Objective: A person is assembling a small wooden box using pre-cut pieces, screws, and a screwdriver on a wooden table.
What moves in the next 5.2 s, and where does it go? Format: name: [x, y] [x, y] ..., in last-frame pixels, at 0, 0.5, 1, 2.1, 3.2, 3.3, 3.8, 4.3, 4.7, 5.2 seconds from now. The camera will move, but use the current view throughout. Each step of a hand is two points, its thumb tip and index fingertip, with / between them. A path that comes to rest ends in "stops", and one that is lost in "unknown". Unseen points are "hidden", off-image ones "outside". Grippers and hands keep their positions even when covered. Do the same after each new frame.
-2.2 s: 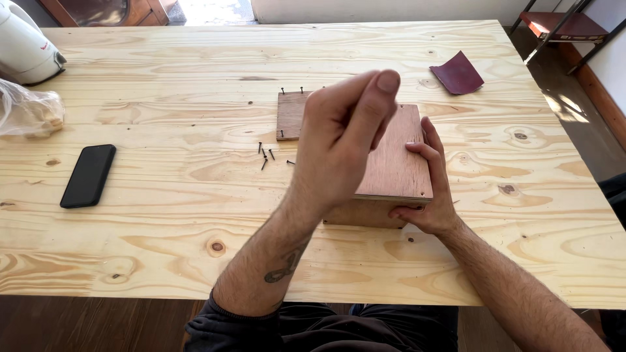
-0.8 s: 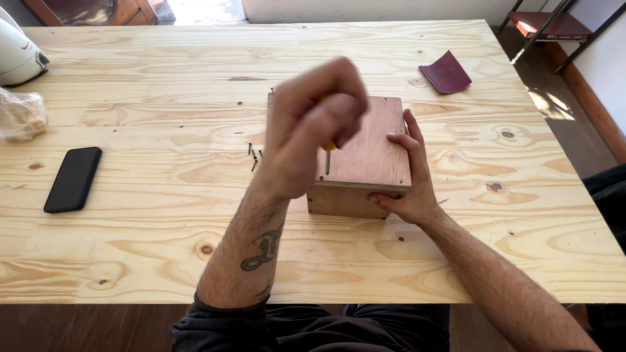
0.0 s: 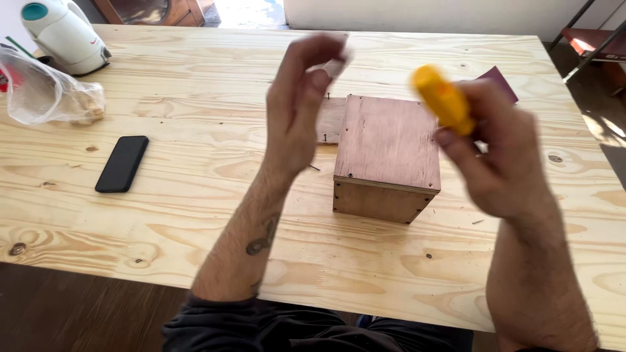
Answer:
yellow-handled screwdriver: [448, 106] [624, 75] [547, 97] [512, 105] [496, 111] [485, 110] [490, 115] [502, 111] [489, 110] [496, 118]
black screw: [314, 167] [312, 160] hidden [440, 177] [451, 179] [453, 179] [456, 177] [452, 177] stops
left hand: [323, 72]/[338, 43] [308, 158]/[308, 161] [425, 165]/[431, 173] [432, 183]/[445, 156] [419, 195]/[451, 158] [407, 194]/[435, 169] [405, 191]/[426, 172] stops
right hand: [438, 131]/[448, 105] [603, 91]/[578, 77] [517, 98]/[545, 70] [490, 106]/[535, 48] [467, 107]/[525, 48] [472, 105]/[518, 43] [520, 107]/[512, 56] [534, 89]/[530, 38] [523, 87]/[501, 50] [472, 96]/[521, 54]

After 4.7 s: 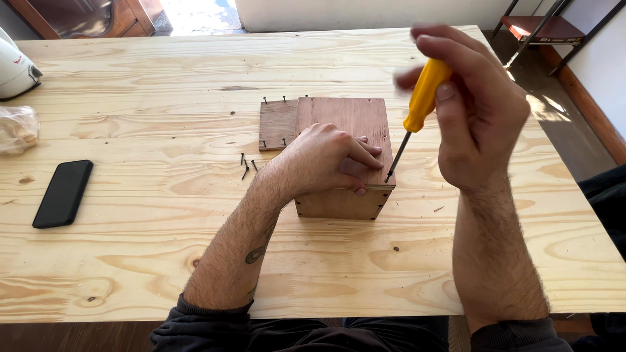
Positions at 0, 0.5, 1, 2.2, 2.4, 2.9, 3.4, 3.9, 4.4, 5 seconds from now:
yellow-handled screwdriver: [422, 106] [430, 112] [430, 111] [424, 115] [427, 117] [431, 120] [433, 118] [423, 115] [420, 110] [428, 121]
left hand: [362, 189]/[379, 169] [363, 190]/[379, 168] [317, 100]/[316, 80] [335, 124]/[328, 96] stops
right hand: [449, 81]/[424, 46] [405, 92]/[444, 48] [440, 83]/[433, 44] [445, 85]/[425, 55] [408, 100]/[439, 64] [398, 109]/[438, 57] [423, 89]/[444, 47] [422, 79]/[430, 54] [438, 77]/[426, 43] [447, 94]/[430, 70]

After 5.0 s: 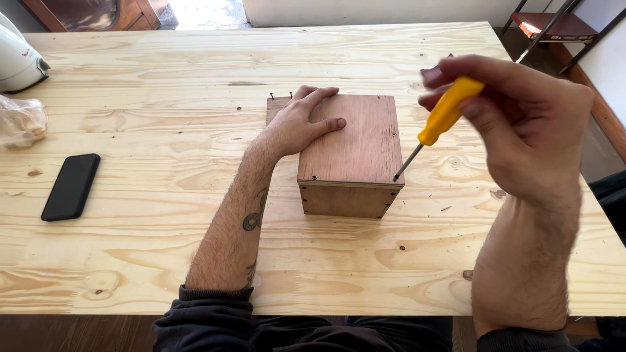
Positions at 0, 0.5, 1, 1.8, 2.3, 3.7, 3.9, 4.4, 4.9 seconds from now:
yellow-handled screwdriver: [442, 117] [447, 123] [434, 116] [449, 117] [432, 111] [441, 116] [436, 114] [427, 115] [433, 121]
right hand: [463, 90]/[446, 65] [428, 100]/[454, 71] [465, 92]/[433, 49] [425, 103]/[475, 66] [417, 104]/[440, 41] [416, 104]/[454, 68] [453, 90]/[430, 52] [439, 105]/[419, 58] [440, 115]/[432, 81]

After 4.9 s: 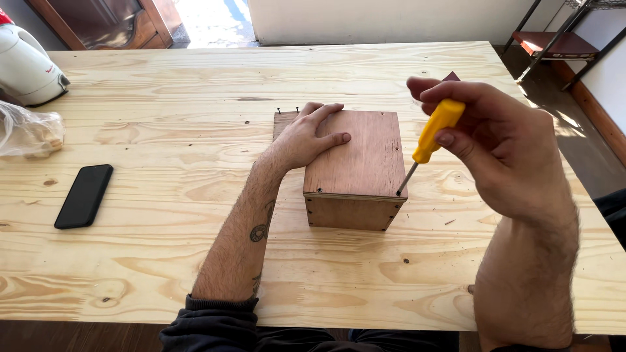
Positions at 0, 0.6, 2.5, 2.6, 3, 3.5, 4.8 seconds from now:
yellow-handled screwdriver: [432, 137] [440, 139] hidden hidden [455, 111] [418, 122] [442, 174]
wooden box: [355, 170] [355, 169] [355, 168] [355, 168] [355, 168] [358, 167] [368, 171]
black screw: hidden hidden [266, 174] [266, 174] hidden hidden [323, 122]
black screw: [319, 190] [319, 190] [319, 190] [319, 190] [319, 190] [319, 190] [355, 109]
left hand: [349, 134]/[342, 108] [349, 134]/[341, 107] [264, 147]/[259, 140] [264, 167]/[254, 166] [276, 173]/[265, 170] [308, 175]/[320, 180] [315, 115]/[317, 119]

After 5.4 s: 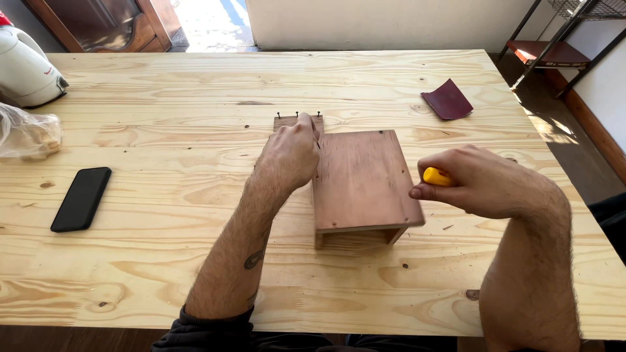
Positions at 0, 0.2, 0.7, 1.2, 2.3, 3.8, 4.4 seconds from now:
yellow-handled screwdriver: [437, 178] [430, 180] [471, 121] [490, 124] [432, 133] [434, 123] [428, 129]
wooden box: [364, 188] [362, 188] [364, 187] [364, 187] [349, 185] [363, 189] [364, 180]
black screw: [398, 198] [398, 198] [398, 198] [398, 198] [330, 124] [326, 142] [330, 125]
black screw: [381, 132] [393, 136] [393, 136] [393, 136] [384, 136] [384, 128] [395, 129]
left hand: [299, 143]/[311, 143] [315, 126]/[315, 135] [399, 167]/[400, 169] [410, 176]/[417, 179] [327, 218]/[306, 212] [352, 210]/[321, 212] [389, 215]/[379, 215]
right hand: [409, 189]/[459, 188] [404, 189]/[445, 193] [456, 131]/[457, 118] [465, 130]/[461, 118] [414, 154]/[397, 143] [401, 134]/[396, 126] [399, 144]/[401, 134]

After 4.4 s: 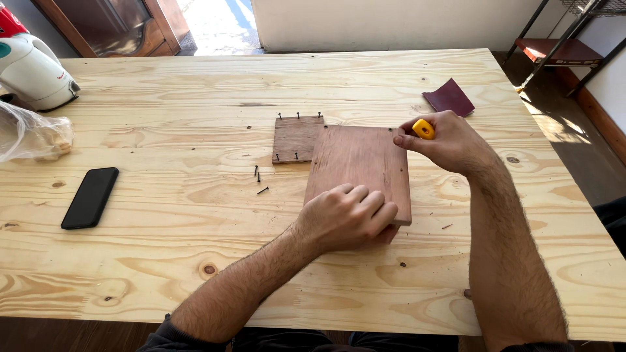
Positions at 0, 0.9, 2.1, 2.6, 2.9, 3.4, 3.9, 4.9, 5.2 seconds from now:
yellow-handled screwdriver: [424, 129] [468, 127] [424, 134] [351, 95] [349, 93] [348, 93] [353, 93] [348, 95] [347, 95]
left hand: [384, 214]/[374, 215] [315, 154]/[324, 157] [300, 224]/[296, 204] [307, 199]/[307, 192] [308, 152]/[321, 146] [328, 170]/[323, 166] [326, 167]/[321, 167] stops
right hand: [395, 144]/[397, 134] [431, 126]/[430, 109] [410, 140]/[408, 101] [342, 90]/[365, 50] [344, 88]/[357, 40] [343, 89]/[354, 42] [348, 85]/[361, 39] [341, 90]/[355, 44] [341, 92]/[353, 45]

